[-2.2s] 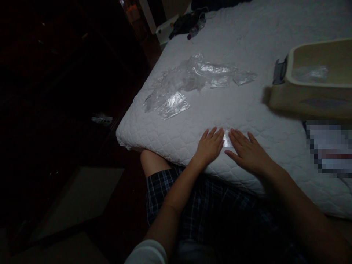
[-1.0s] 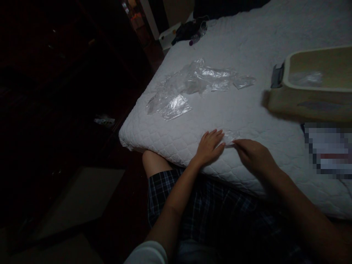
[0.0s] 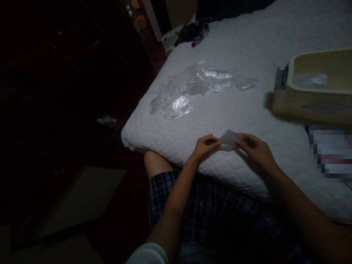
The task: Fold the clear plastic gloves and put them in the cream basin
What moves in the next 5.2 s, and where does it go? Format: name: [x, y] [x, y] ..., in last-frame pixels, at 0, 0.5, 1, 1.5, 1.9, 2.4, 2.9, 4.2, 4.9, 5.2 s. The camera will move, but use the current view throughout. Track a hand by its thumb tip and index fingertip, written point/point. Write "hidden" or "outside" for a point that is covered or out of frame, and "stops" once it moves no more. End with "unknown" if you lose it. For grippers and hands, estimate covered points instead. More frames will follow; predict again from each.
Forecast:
clear plastic glove: [230, 139] [230, 140] [233, 141] [245, 137] [337, 107] [350, 88] [332, 104] [348, 86] hidden hidden
left hand: [223, 142]/[220, 142] [224, 143]/[220, 142] [227, 143]/[223, 143] [238, 137]/[233, 138] [256, 132]/[254, 129] [252, 135]/[256, 125] [250, 137]/[256, 124] [249, 137]/[253, 126] [203, 147]/[203, 138] [190, 132]/[193, 127]
right hand: [235, 141]/[236, 136] [236, 139]/[237, 139] [240, 138]/[240, 139] [251, 135]/[250, 137] outside outside [342, 93]/[344, 88] [265, 128]/[259, 122] [215, 139]/[218, 130] [217, 139]/[221, 130]

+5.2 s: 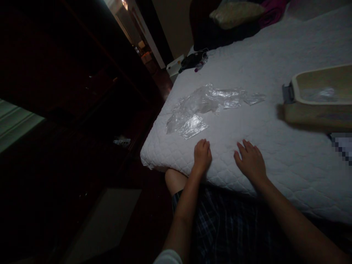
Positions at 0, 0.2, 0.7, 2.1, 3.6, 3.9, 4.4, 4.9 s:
clear plastic glove: [194, 127] [194, 127] [201, 132] [241, 146] [241, 151] [244, 157] [249, 157] [252, 164]
left hand: [208, 147]/[209, 143] [193, 136]/[194, 130] [199, 139]/[200, 140] [234, 152]/[232, 153] [226, 156]/[219, 149] [222, 153]/[219, 149] [224, 155]/[217, 148] [240, 165]/[231, 152]
right hand: [236, 152]/[238, 143] [236, 152]/[237, 143] [236, 152]/[237, 143] [245, 150]/[248, 149] [255, 153]/[260, 153] [261, 162]/[266, 163] [273, 162]/[289, 156] [248, 168]/[249, 157]

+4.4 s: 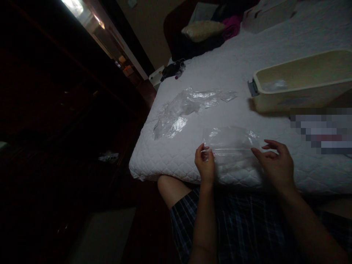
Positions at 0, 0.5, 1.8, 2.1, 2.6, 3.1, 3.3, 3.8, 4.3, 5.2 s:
clear plastic glove: [232, 147] [234, 152] [240, 163] [241, 163] [249, 154] [241, 141] [237, 138] [226, 136] [225, 141] [230, 137]
left hand: [210, 149]/[203, 145] [225, 154]/[216, 145] [218, 150]/[217, 152] [221, 151]/[220, 153] [221, 149]/[221, 154] [228, 155]/[222, 149] [221, 155]/[219, 152] [210, 152]/[207, 147] [211, 152]/[208, 149] [211, 136]/[211, 130]
right hand: [253, 148]/[265, 140] [233, 157]/[233, 147] [253, 141]/[251, 139] [249, 137]/[251, 140] [253, 121]/[254, 123] [241, 107]/[243, 111] [239, 109]/[243, 111] [234, 116]/[236, 118] [228, 123]/[232, 124] [242, 164]/[236, 159]

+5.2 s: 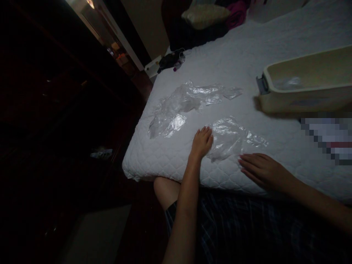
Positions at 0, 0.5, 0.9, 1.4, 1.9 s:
right hand: [245, 169]/[239, 163] [262, 164]/[253, 154] [228, 158]/[221, 148] [247, 178]/[237, 176] [228, 161]/[225, 154]

